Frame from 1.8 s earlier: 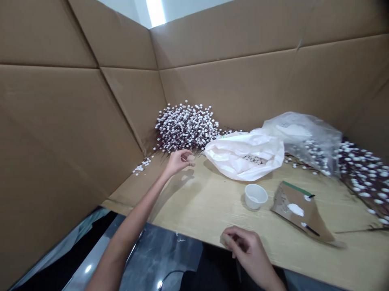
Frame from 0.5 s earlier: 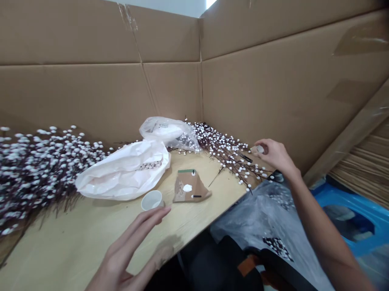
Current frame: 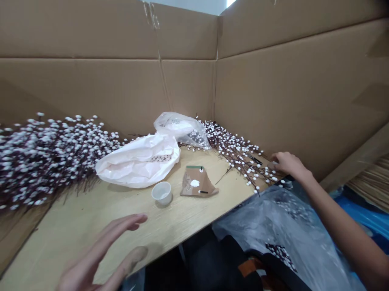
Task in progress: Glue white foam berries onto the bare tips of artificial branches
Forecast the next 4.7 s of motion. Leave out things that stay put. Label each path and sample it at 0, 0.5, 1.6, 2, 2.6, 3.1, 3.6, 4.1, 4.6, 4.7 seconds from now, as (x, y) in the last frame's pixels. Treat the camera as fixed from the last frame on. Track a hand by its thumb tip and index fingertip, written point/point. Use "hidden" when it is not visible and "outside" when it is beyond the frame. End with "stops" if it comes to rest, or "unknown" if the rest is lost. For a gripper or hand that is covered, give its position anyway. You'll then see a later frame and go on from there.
small white plastic cup: (162, 193) (162, 193) (162, 204) (150, 219) (132, 239) (134, 238) (133, 239) (132, 242) (131, 244) (125, 244)

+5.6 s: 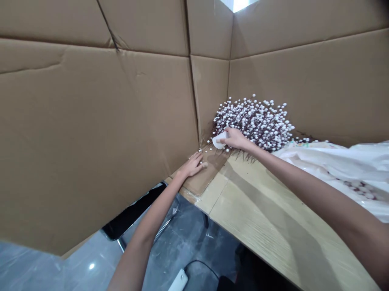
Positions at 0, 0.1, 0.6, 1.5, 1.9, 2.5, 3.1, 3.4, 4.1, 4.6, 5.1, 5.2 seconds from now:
small white plastic cup: (219, 141) (217, 138) (219, 138) (218, 139) (211, 141) (210, 147) (207, 142) (205, 142) (205, 142) (224, 156) (246, 163) (249, 164)
left hand: (206, 164)/(205, 156) (209, 162)/(207, 155) (214, 156)/(211, 149) (215, 157)/(211, 154) (205, 163)/(203, 164) (200, 165)/(199, 167) (197, 164)/(198, 165) (198, 165)/(197, 166) (200, 166)/(198, 161) (203, 154)/(203, 150) (201, 151)/(204, 149) (201, 151)/(204, 150)
right hand: (217, 142)/(223, 137) (214, 137)/(221, 133) (217, 133)/(223, 134) (216, 134)/(221, 135) (211, 140)/(214, 135) (215, 148)/(210, 142) (210, 140)/(206, 137) (206, 140)/(204, 137) (203, 141)/(199, 139) (229, 155)/(219, 150) (252, 160)/(241, 155) (254, 162)/(243, 156)

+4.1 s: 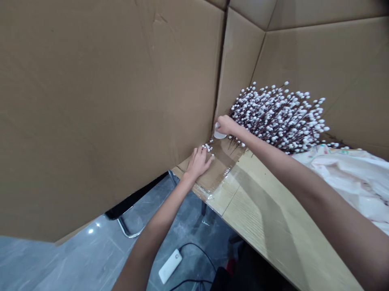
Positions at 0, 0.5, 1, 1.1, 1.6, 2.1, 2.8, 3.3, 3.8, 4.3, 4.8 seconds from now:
small white plastic cup: (219, 132) (250, 152) (280, 165) (283, 166) (287, 166) (272, 153) (254, 141) (252, 138) (229, 141) (222, 145) (219, 144)
left hand: (212, 158)/(209, 152) (214, 145)/(214, 140) (212, 141)/(215, 139) (212, 141)/(216, 140) (213, 139)/(216, 141) (212, 141)/(215, 135) (207, 144)/(211, 138) (210, 145)/(213, 139) (210, 148)/(210, 147) (203, 145)/(201, 143) (200, 145)/(199, 141)
right hand: (218, 130)/(213, 127) (257, 151)/(245, 144) (288, 162)/(273, 154) (290, 165)/(276, 155) (295, 166)/(280, 156) (278, 151)/(267, 141) (260, 138)/(254, 131) (259, 133)/(254, 126) (235, 140)/(229, 134) (227, 142)/(224, 137) (222, 139)/(220, 136)

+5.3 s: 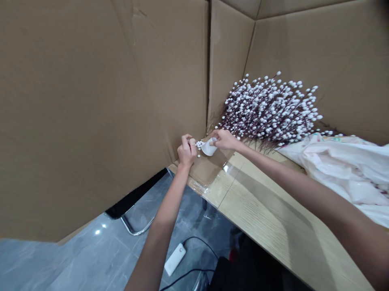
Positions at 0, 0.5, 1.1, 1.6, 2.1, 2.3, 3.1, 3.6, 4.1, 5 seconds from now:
small white plastic cup: (209, 147) (201, 145) (212, 144) (204, 141) (202, 143) (201, 142) (201, 143) (202, 145) (201, 149) (207, 158)
left hand: (191, 140)/(191, 138) (189, 139)/(189, 136) (187, 139)/(187, 136) (187, 140)/(187, 137) (186, 140)/(186, 136) (186, 139)/(187, 137) (190, 142)/(192, 141) (198, 158)/(196, 143) (196, 164)/(186, 149) (189, 160)/(186, 150)
right hand: (211, 144)/(211, 139) (203, 144)/(202, 139) (213, 140)/(214, 136) (205, 134)/(208, 134) (200, 136)/(202, 136) (198, 137)/(200, 135) (202, 139)/(198, 137) (203, 141)/(201, 138) (200, 144)/(199, 141) (203, 156)/(204, 151)

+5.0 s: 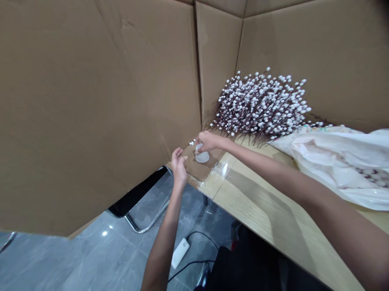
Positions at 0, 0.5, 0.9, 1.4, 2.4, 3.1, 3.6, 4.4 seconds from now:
small white plastic cup: (202, 154) (210, 163) (212, 163) (212, 163) (231, 155) (267, 147) (261, 156) (255, 160)
loose white foam berries: hidden hidden hidden hidden hidden (275, 152) (265, 162) (261, 164)
left hand: (185, 157)/(181, 148) (193, 162)/(192, 154) (195, 154)/(204, 152) (198, 150)/(210, 154) (216, 137)/(226, 142) (208, 128)/(218, 125) unknown
right hand: (198, 153)/(199, 148) (205, 162)/(208, 156) (209, 160)/(212, 157) (212, 160)/(214, 156) (238, 159)/(240, 156) (274, 158)/(267, 148) (268, 161)/(254, 151) (265, 163)/(254, 156)

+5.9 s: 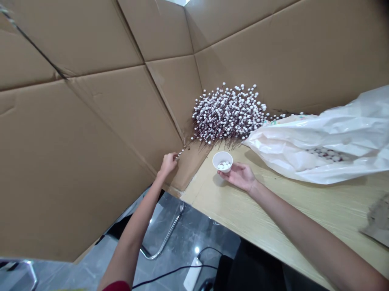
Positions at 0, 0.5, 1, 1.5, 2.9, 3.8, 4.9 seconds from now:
left hand: (175, 160)/(180, 156) (182, 162)/(180, 159) (175, 164)/(178, 166) (177, 162)/(177, 163) (183, 158)/(185, 159) (186, 157)/(187, 156) (194, 156)/(193, 152)

